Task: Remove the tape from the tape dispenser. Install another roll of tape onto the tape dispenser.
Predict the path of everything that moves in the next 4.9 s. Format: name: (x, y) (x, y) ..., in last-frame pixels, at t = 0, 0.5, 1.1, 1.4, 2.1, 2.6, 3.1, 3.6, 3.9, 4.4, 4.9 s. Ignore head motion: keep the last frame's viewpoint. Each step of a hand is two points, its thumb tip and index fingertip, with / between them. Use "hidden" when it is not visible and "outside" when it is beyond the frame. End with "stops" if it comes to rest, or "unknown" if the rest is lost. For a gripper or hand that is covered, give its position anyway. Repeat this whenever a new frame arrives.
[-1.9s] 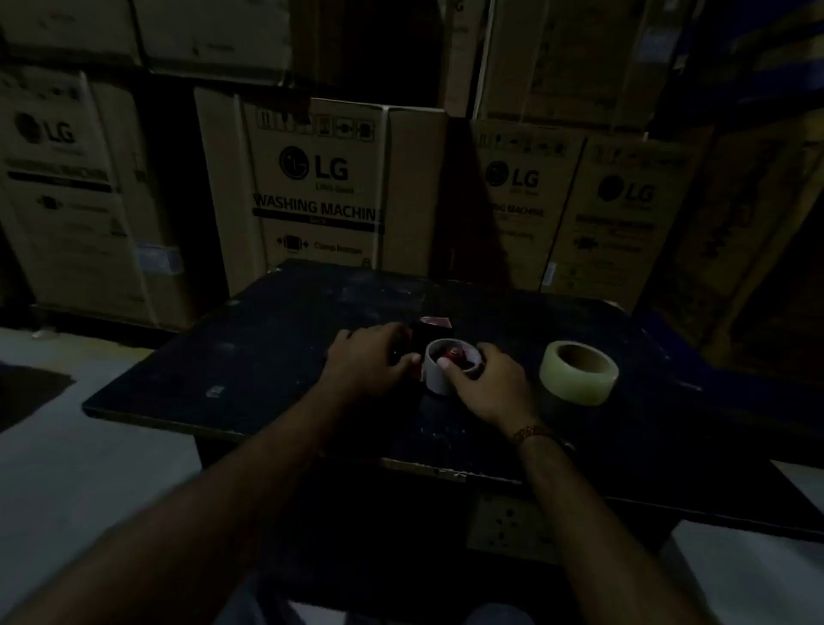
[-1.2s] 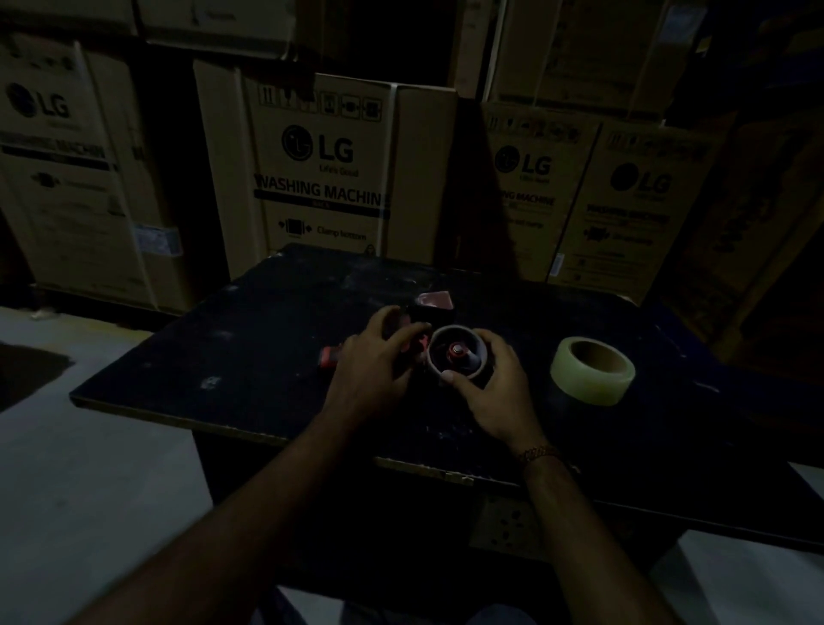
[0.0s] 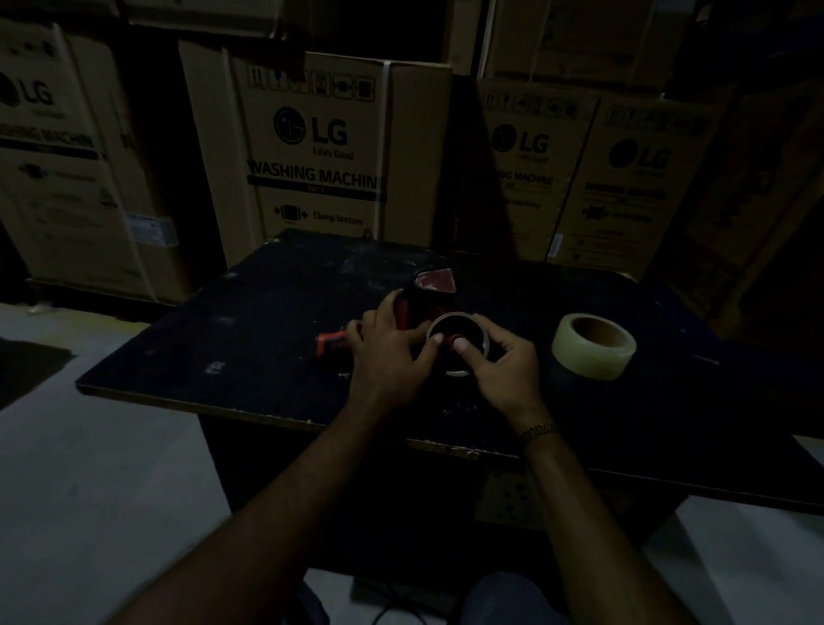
nearly empty white tape roll: (457, 344) (461, 348) (459, 350) (459, 345) (458, 350) (453, 347) (460, 332) (509, 348) (538, 375) (553, 384) (553, 384)
left hand: (436, 334)/(434, 333) (432, 337)/(433, 335) (433, 343)/(431, 335) (443, 342)/(434, 334) (439, 342)/(435, 347) (434, 342)/(433, 344) (421, 337)/(430, 313) (441, 336)/(430, 312) (442, 339)/(427, 312) (440, 338)/(421, 312) (433, 330)/(419, 310)
right hand: (456, 341)/(475, 316) (456, 340)/(479, 316) (461, 344)/(483, 318) (463, 340)/(485, 316) (460, 341)/(485, 321) (466, 337)/(487, 315) (487, 319)/(477, 321) (536, 330)/(524, 356) (567, 357)/(557, 380) (570, 345)/(566, 377) (586, 359)/(597, 341)

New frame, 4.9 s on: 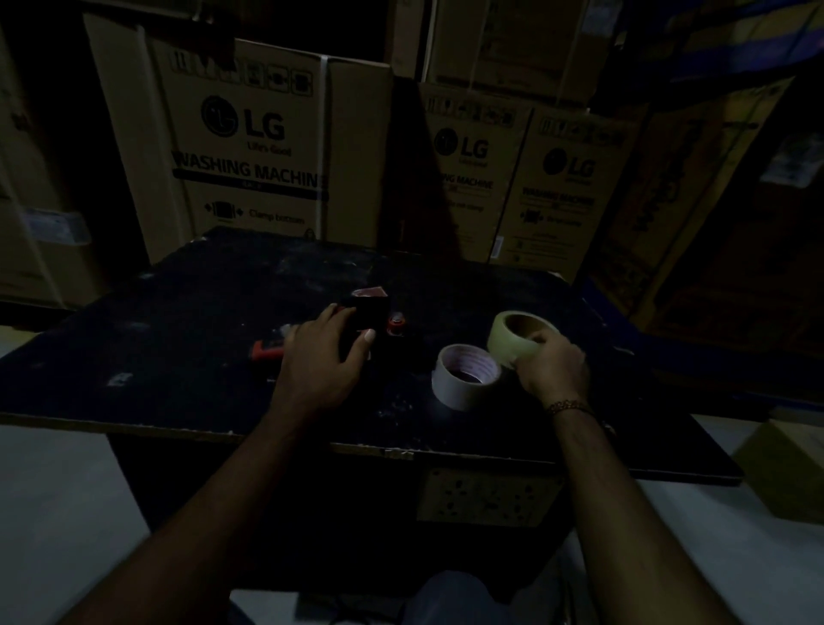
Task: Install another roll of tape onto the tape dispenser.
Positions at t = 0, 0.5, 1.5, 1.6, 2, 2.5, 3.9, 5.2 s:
red and black tape dispenser: (348, 331) (263, 347) stops
yellowish clear tape roll: (523, 339) (482, 290) (367, 334) (367, 337) (366, 348) (361, 351) (367, 353) (353, 331)
left hand: (367, 330)/(354, 311) (351, 313)/(350, 292) (350, 334)/(347, 306) (349, 341)/(346, 309) (349, 347)/(352, 316) (352, 342)/(354, 318) (366, 347)/(369, 329) (354, 331)/(346, 306)
right hand: (517, 355)/(527, 337) (489, 339)/(491, 309) (380, 351)/(396, 288) (381, 340)/(385, 282) (390, 332)/(382, 317) (384, 322)/(385, 325) (384, 323)/(378, 326) (415, 300)/(408, 301)

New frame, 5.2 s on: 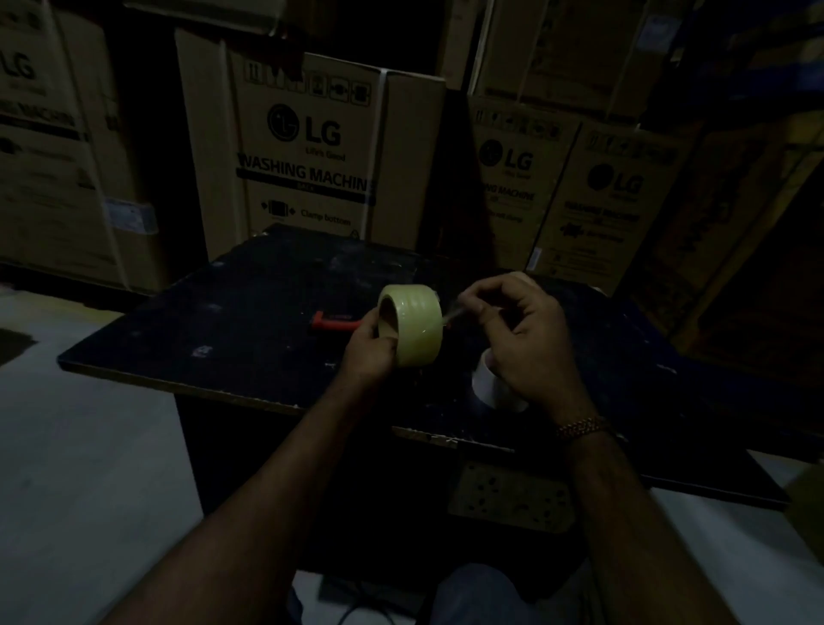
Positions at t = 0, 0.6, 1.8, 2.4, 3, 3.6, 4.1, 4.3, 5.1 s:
red and black tape dispenser: (367, 322) (367, 322) (367, 322) (367, 322) (418, 309) (418, 307) (410, 318) (406, 314) (401, 316)
yellowish clear tape roll: (411, 323) (396, 317) (393, 295) (423, 292) (463, 299) (444, 305) (475, 303) (463, 312) (499, 302)
left hand: (406, 325)/(399, 302) (379, 305)/(375, 301) (384, 321)/(352, 284) (426, 323)/(392, 287) (393, 280)/(399, 275) (420, 309)/(420, 266) (396, 319)/(378, 322) (392, 328)/(376, 329) (381, 333)/(378, 325)
right hand: (473, 298)/(467, 298) (494, 351)/(472, 336) (472, 358)/(487, 331) (433, 322)/(457, 293) (480, 303)/(495, 303) (459, 319)/(479, 295) (503, 294)/(492, 326) (492, 298)/(485, 331) (525, 308)/(505, 320)

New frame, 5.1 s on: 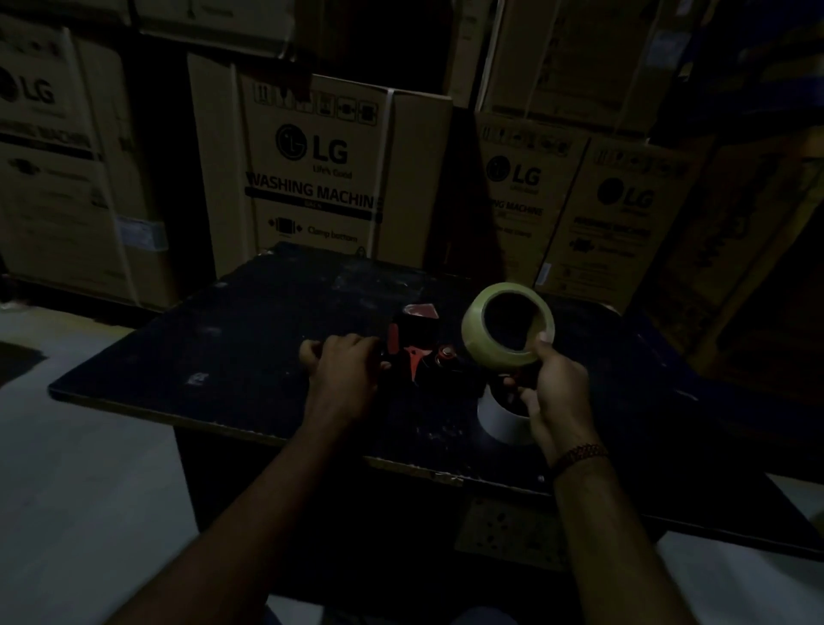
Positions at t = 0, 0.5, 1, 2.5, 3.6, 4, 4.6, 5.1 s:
red and black tape dispenser: (400, 350) (394, 352) (388, 360) (359, 344) (369, 351) (364, 353) (358, 354) (357, 355)
yellowish clear tape roll: (507, 327) (506, 327) (502, 326) (408, 354) (414, 360) (414, 363) (414, 366) (408, 371)
left hand: (383, 358)/(381, 350) (379, 359)/(373, 350) (420, 376)/(355, 352) (360, 359)/(342, 321) (418, 351)/(403, 325) (416, 359)/(400, 325) (417, 361)/(398, 330) (408, 358)/(338, 336)
right hand: (535, 335)/(514, 347) (541, 336)/(516, 344) (533, 336)/(510, 346) (434, 330)/(450, 356) (440, 338)/(445, 373) (436, 344)/(445, 378) (438, 350)/(441, 383) (441, 350)/(429, 387)

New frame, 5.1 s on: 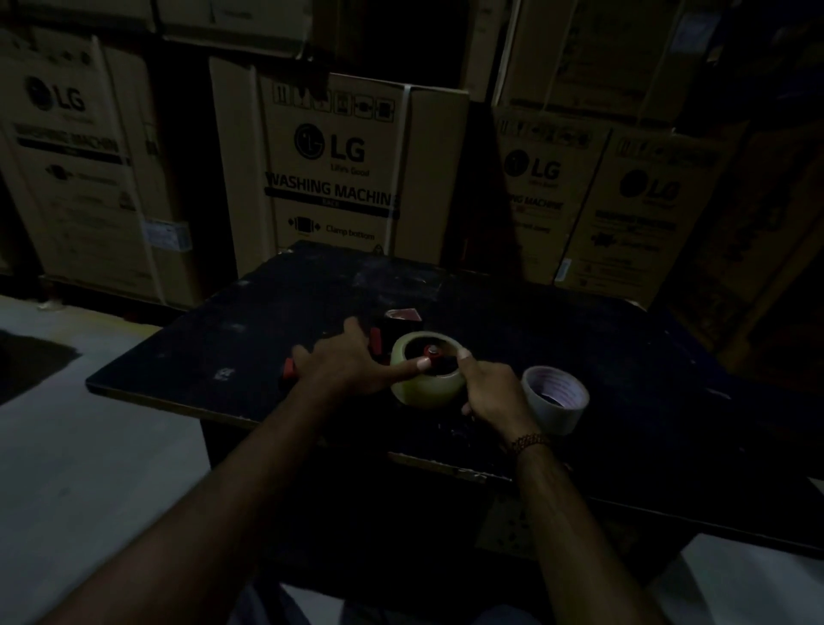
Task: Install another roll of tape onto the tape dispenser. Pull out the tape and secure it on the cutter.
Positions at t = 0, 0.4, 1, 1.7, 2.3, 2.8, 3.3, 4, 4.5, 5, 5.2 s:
red and black tape dispenser: (382, 350) (381, 354) (388, 356) (400, 356) (398, 361) (398, 359) stops
yellowish clear tape roll: (429, 367) (438, 365) (443, 368) (455, 371) (456, 375) (455, 373) (454, 370) stops
left hand: (429, 355)/(359, 333) (432, 386)/(374, 328) (415, 355)/(377, 325) (425, 348)/(385, 361) (422, 354)/(383, 366) (422, 353)/(384, 364) (418, 348)/(381, 364) (421, 354)/(377, 364) stops
right hand: (462, 347)/(450, 384) (467, 350)/(460, 344) (475, 362)/(480, 338) (486, 388)/(485, 365) (496, 329)/(473, 319) (486, 334)/(482, 332) (528, 336)/(522, 331) (544, 358)/(538, 343) (548, 358)/(548, 344) (475, 335)/(478, 382) (465, 337)/(466, 352)

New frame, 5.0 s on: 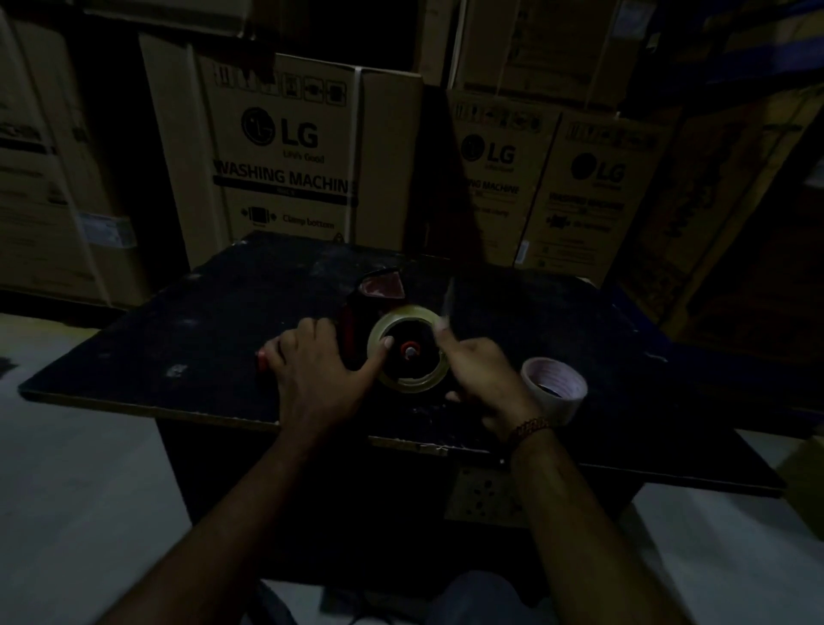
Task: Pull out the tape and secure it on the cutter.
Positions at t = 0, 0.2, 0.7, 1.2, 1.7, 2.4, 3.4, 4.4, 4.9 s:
left hand: (383, 338)/(339, 350) (382, 339)/(339, 350) (382, 339)/(339, 351) (383, 339)/(340, 352) (384, 341)/(339, 351) (381, 331)/(339, 348) (380, 332)/(337, 349) (378, 336)/(334, 349) (362, 324)/(334, 349)
right hand: (432, 315)/(438, 361) (422, 317)/(426, 333) (412, 301)/(407, 296) (424, 307)/(419, 305) (454, 306)/(450, 304) (467, 312)/(461, 304) (442, 297)/(442, 293) (442, 299)/(463, 285) (423, 317)/(446, 300)

